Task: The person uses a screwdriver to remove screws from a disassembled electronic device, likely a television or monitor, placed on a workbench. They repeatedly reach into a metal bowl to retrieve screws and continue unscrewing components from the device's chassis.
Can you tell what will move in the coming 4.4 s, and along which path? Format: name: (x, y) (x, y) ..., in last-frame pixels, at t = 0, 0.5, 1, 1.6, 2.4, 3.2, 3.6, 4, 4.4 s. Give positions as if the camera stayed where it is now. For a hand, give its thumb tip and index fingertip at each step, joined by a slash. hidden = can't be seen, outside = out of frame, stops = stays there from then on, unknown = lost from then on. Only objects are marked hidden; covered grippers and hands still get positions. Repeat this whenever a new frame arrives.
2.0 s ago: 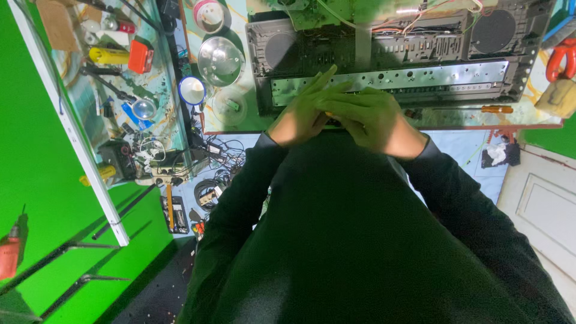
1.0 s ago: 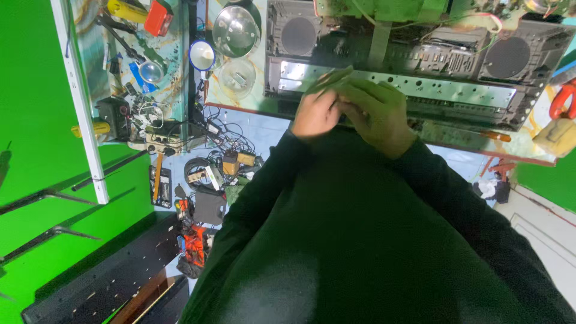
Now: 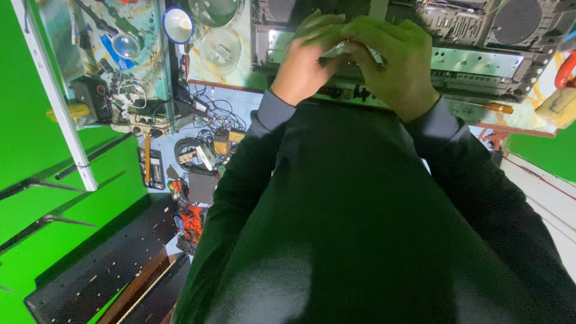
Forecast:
orange and black screwdriver: (346, 47) (337, 57) (346, 54) (339, 51) (346, 51) (344, 55) (338, 58) (333, 62) (280, 89)
left hand: (337, 58)/(344, 35) (330, 62)/(338, 50) (331, 60)/(337, 56) (323, 65)/(328, 55) (330, 55)/(333, 54) (328, 58)/(337, 49) (325, 62)/(324, 59) (328, 66)/(331, 57) (277, 97)/(273, 83)
right hand: (351, 42)/(349, 34) (339, 64)/(338, 52) (343, 75)/(341, 32) (340, 61)/(334, 38) (352, 54)/(345, 47) (354, 57)/(345, 46) (362, 54)/(341, 51) (373, 57)/(365, 46) (319, 78)/(317, 80)

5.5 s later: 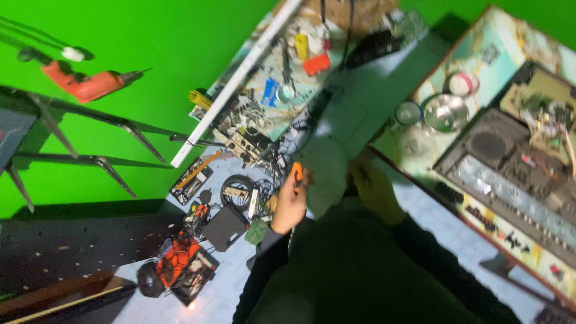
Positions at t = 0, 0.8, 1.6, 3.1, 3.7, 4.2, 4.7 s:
orange and black screwdriver: (297, 176) (369, 102) (543, 221) (552, 323) (554, 317) (547, 318) outside
left hand: (305, 182)/(308, 174) (378, 112)/(372, 116) (554, 235)/(540, 234) outside outside/(540, 322) outside/(533, 321) outside
right hand: (352, 172)/(350, 171) (461, 146)/(443, 155) (545, 316)/(541, 314) (475, 296)/(474, 296) (467, 287)/(466, 286) (469, 283)/(467, 282) outside

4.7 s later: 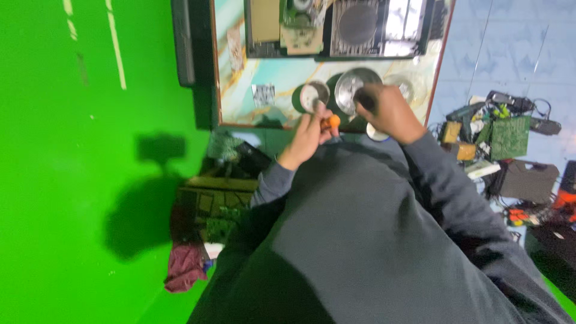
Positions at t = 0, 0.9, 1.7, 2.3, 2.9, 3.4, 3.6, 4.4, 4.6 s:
orange and black screwdriver: (330, 122) (419, 141) (506, 73) (488, 36) (449, 18) (445, 17) (415, 33) (352, 95) (341, 89)
small screw: hidden hidden (528, 43) outside hidden hidden hidden hidden (325, 73)
left hand: (322, 105)/(335, 117) (426, 114)/(420, 120) (528, 32)/(517, 43) outside outside outside (395, 19)/(400, 1) (331, 83)/(347, 71) (319, 83)/(336, 70)
right hand: (358, 106)/(360, 97) (436, 118)/(435, 107) (548, 41)/(547, 24) outside outside outside (436, 20)/(402, 5) (348, 78)/(336, 71) (334, 76)/(324, 71)

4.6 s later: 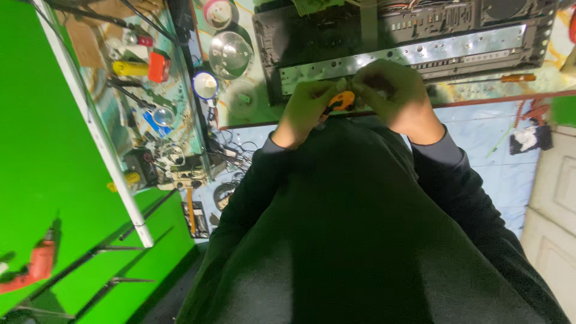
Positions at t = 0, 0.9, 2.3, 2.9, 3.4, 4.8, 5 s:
orange and black screwdriver: (339, 102) (333, 98) (332, 90) (332, 90) (329, 89) (328, 93) (329, 94)
small screw: (350, 84) (396, 57) hidden hidden hidden hidden hidden
left hand: (340, 84)/(347, 91) (330, 81)/(335, 71) (331, 76)/(335, 69) (329, 76)/(334, 71) (327, 76)/(332, 70) (328, 79)/(332, 73) (328, 81)/(333, 74)
right hand: (358, 90)/(357, 82) (406, 56)/(400, 51) (361, 65)/(363, 63) (363, 68)/(361, 65) (364, 68)/(366, 60) (372, 75)/(368, 66) (373, 74)/(369, 64)

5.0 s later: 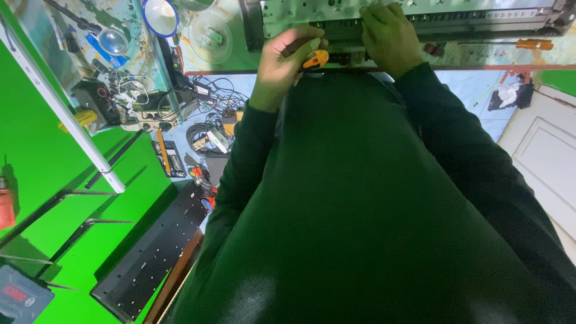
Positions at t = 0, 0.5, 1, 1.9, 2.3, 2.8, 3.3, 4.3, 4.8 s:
orange and black screwdriver: (314, 59) (336, 55) (367, 46) (343, 17) (350, 18) (348, 18) (341, 15) (485, 81) (525, 85)
left hand: (314, 44)/(321, 33) (333, 37)/(338, 28) (369, 27)/(370, 36) (345, 30)/(340, 36) (347, 33)/(344, 34) (345, 33)/(344, 31) (341, 28)/(335, 35) (412, 67)/(428, 9) (398, 30)/(406, 4)
right hand: (368, 26)/(365, 12) (362, 30)/(364, 21) (388, 39)/(383, 22) (372, 1)/outside (369, 8)/outside (363, 10)/(365, 4) (362, 9)/(365, 3) (399, 53)/(397, 31) (423, 27)/(422, 20)

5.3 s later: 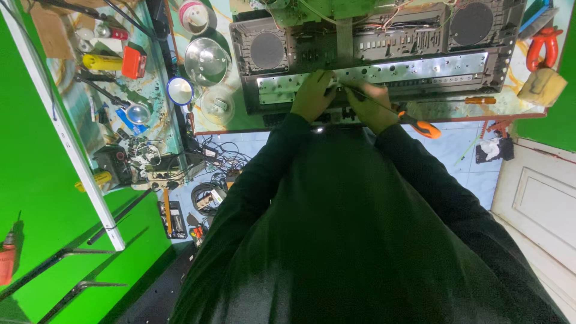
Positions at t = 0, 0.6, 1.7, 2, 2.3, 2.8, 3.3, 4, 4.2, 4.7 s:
orange and black screwdriver: (410, 121) (399, 119) (378, 110) (377, 90) (365, 103) (356, 116) (362, 104) (372, 102) hidden hidden
left hand: (335, 90)/(333, 75) (333, 91)/(333, 80) (332, 90)/(333, 80) (331, 89)/(332, 79) (331, 89)/(333, 77) (354, 124)/(364, 101) (353, 111)/(366, 90) (354, 107)/(365, 87) (356, 110)/(365, 94) (354, 105)/(358, 95)
right hand: (348, 91)/(346, 82) (342, 91)/(344, 85) (337, 88)/(339, 84) (341, 89)/(340, 83) (338, 88)/(335, 79) (336, 100)/(333, 84) (393, 100)/(387, 79) (376, 125)/(373, 102) (380, 119)/(370, 109) (378, 118)/(371, 97)

